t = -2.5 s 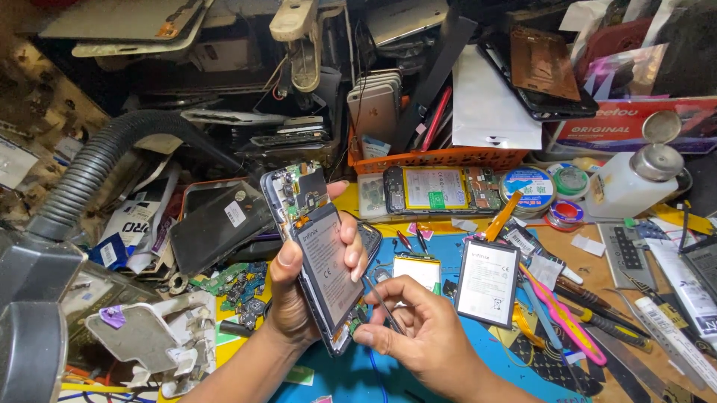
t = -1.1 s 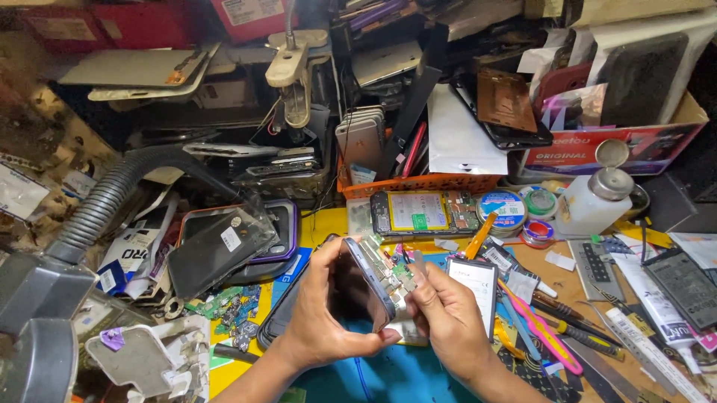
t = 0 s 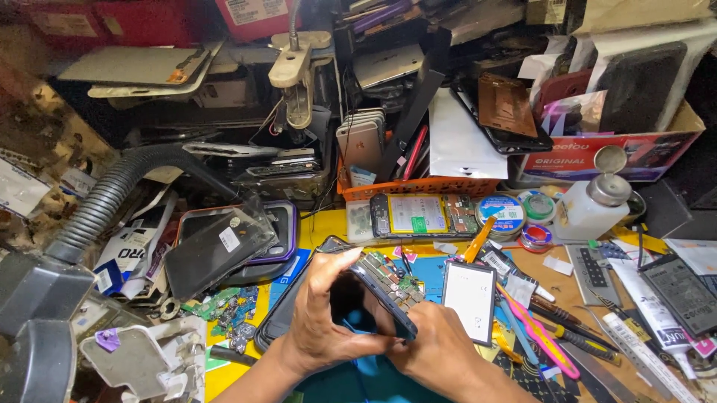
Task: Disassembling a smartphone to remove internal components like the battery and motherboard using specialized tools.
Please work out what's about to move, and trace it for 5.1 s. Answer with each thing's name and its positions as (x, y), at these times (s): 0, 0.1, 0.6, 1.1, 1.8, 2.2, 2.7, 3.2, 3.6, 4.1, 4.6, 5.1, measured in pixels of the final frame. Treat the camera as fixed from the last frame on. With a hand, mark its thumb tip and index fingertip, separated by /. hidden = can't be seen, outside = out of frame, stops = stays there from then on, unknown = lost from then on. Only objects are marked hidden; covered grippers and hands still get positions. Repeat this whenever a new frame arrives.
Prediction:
left hand: (399, 341)/(350, 257) (399, 342)/(351, 256) (395, 341)/(350, 260) (396, 340)/(351, 259) (393, 331)/(346, 261) (393, 329)/(340, 261) (395, 340)/(340, 267) (395, 343)/(343, 270) (395, 345)/(343, 269) (396, 346)/(344, 272) (396, 342)/(344, 270) (388, 333)/(357, 243)
right hand: (389, 339)/(408, 341) (392, 341)/(404, 340) (393, 349)/(400, 328) (398, 345)/(404, 332) (422, 306)/(398, 311) (417, 329)/(386, 320) (409, 348)/(382, 328) (409, 351)/(379, 316) (407, 353)/(383, 324) (409, 355)/(380, 307) (408, 350)/(381, 327) (433, 279)/(413, 302)

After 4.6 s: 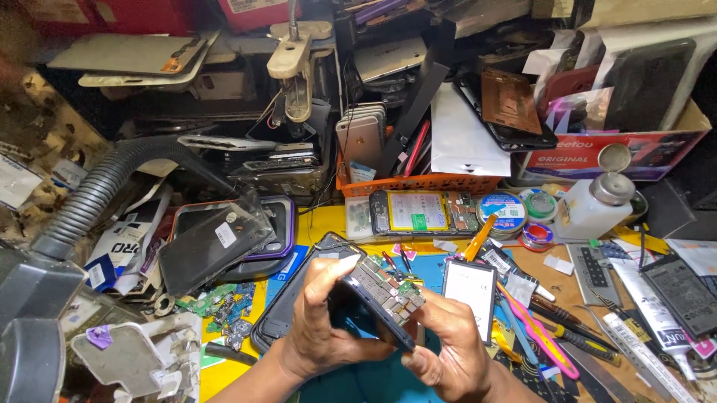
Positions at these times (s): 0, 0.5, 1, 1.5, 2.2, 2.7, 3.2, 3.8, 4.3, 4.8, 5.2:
opened smartphone: (379, 300) (377, 286) (412, 338) (422, 333) (426, 335) (423, 327) (404, 289) (396, 284) (399, 288) (309, 267) (336, 251)
black-edged Infinix battery: hidden hidden hidden hidden hidden hidden hidden hidden hidden (316, 276) (340, 256)
metal tweezers: hidden (424, 363) (424, 363) (424, 363) (424, 363) (424, 363) (424, 363) (424, 363) (424, 363) (397, 341) (411, 353)
left hand: (397, 341)/(345, 268) (389, 332)/(358, 240) (409, 377)/(416, 298) (417, 366)/(406, 291) (416, 366)/(409, 298) (418, 362)/(413, 289) (402, 322)/(387, 252) (406, 317)/(384, 244) (414, 326)/(388, 246) (287, 241)/(336, 203) (293, 254)/(372, 222)
right hand: (411, 351)/(382, 327) (437, 278)/(415, 301) (466, 276)/(407, 265) (455, 290)/(402, 287) (458, 291)/(401, 288) (468, 288)/(405, 273) (436, 278)/(412, 248) (421, 282)/(415, 259) (425, 283)/(420, 265) (382, 305)/(372, 291) (383, 304)/(379, 301)

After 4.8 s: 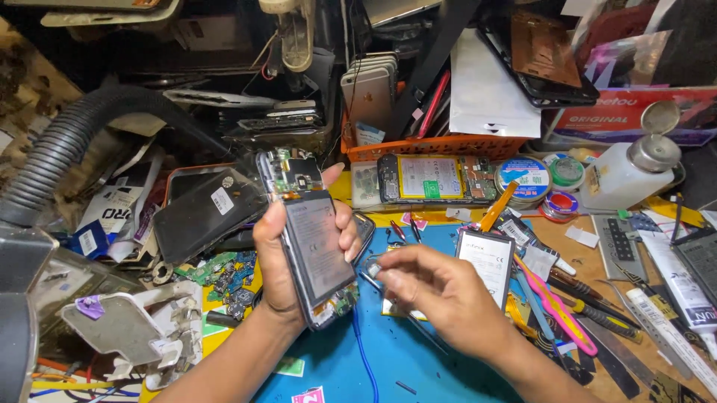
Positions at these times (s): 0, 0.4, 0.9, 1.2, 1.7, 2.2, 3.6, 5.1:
opened smartphone: (310, 237) (340, 220) (301, 193) (300, 199) (304, 204) (306, 209) (299, 199) (321, 211)
black-edged Infinix battery: (318, 246) (345, 225) (310, 203) (308, 203) (308, 206) (317, 212) (306, 206) (330, 214)
metal tweezers: (406, 316) (418, 328) (378, 288) stops
blue USB cable: (364, 356) (364, 356) (359, 346) (357, 321) (389, 354) (394, 358) (394, 324) (392, 368)
left hand: (284, 208)/(340, 166) (292, 223)/(380, 188) (255, 207)/(345, 168) (260, 198)/(338, 183) (279, 202)/(328, 199) (305, 215)/(339, 203) (276, 210)/(345, 176) (322, 212)/(352, 204)
right hand: (390, 278)/(379, 263) (391, 277)/(386, 273) (360, 335)/(371, 334) (358, 334)/(376, 326) (367, 302)/(371, 273) (372, 295)/(374, 278) (383, 298)/(372, 255) (374, 298)/(362, 264)

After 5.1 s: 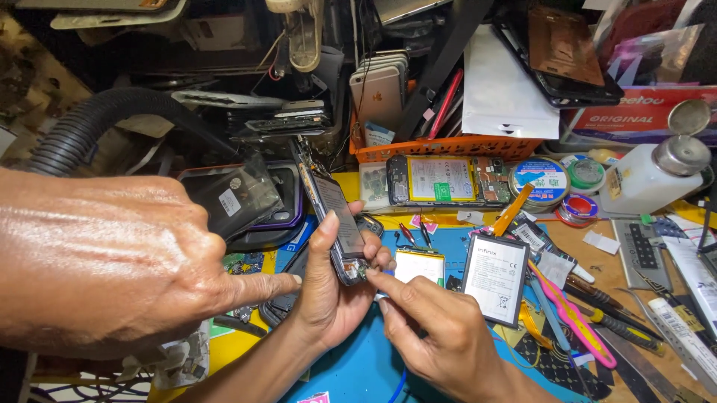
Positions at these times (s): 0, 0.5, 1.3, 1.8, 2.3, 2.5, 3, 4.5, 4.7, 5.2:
opened smartphone: (329, 215) (343, 222) (333, 215) (346, 218) (366, 230) (369, 230) (401, 261) (421, 290) (423, 292) (413, 276)
black-edged Infinix battery: (338, 217) (354, 226) (342, 220) (352, 228) (374, 239) (376, 239) (409, 273) (428, 305) (430, 303) (418, 290)
blue USB cable: (401, 378) (404, 362) (403, 374) (419, 378) (415, 383) (414, 385) (422, 386) stops
left hand: (331, 216)/(361, 207) (351, 236)/(374, 212) (331, 221)/(367, 204) (333, 224)/(390, 203) (356, 232)/(407, 216) (361, 234)/(409, 218) (392, 260)/(444, 263) (431, 305)/(440, 344) (434, 312)/(438, 345) (417, 289)/(442, 335)
right hand: (383, 305)/(371, 270) (384, 301)/(383, 288) (377, 305)/(370, 287) (402, 276)/(403, 271) (393, 290)/(393, 288) (392, 290)/(394, 290) (454, 245)/(447, 232) (446, 251)/(444, 250) (447, 256)/(447, 258) (452, 250)/(455, 254)

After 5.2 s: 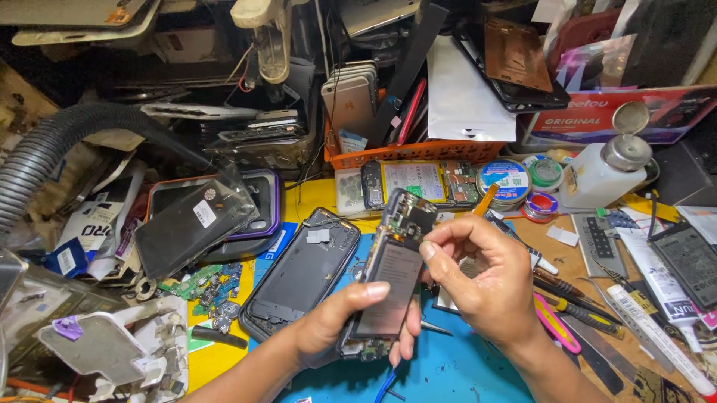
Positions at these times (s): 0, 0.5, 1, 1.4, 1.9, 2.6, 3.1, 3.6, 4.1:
opened smartphone: (390, 276) (378, 261) (348, 236) (334, 227) (317, 222) (329, 233) (330, 238) (349, 256) (359, 258)
black-edged Infinix battery: (391, 289) (373, 277) (413, 244) (454, 311) (452, 323) (465, 333) stops
yellow-edged battery: (393, 295) (393, 295) (393, 295) (393, 295) (393, 295) (393, 295) (393, 293) (402, 236) (419, 247)
left hand: (393, 289)/(419, 332) (356, 251)/(419, 267) (329, 227)/(391, 225) (311, 217)/(367, 215) (314, 220)/(360, 213) (330, 217)/(354, 200) (329, 222)/(355, 208) (346, 250)/(367, 233) (356, 257)/(368, 245)
right hand: (425, 250)/(428, 253) (405, 258)/(416, 230) (461, 217)/(461, 202) (436, 256)/(431, 264) (410, 266)/(420, 243) (399, 302)/(423, 257) (399, 263)/(403, 243) (422, 215)/(421, 194) (433, 201)/(423, 189)

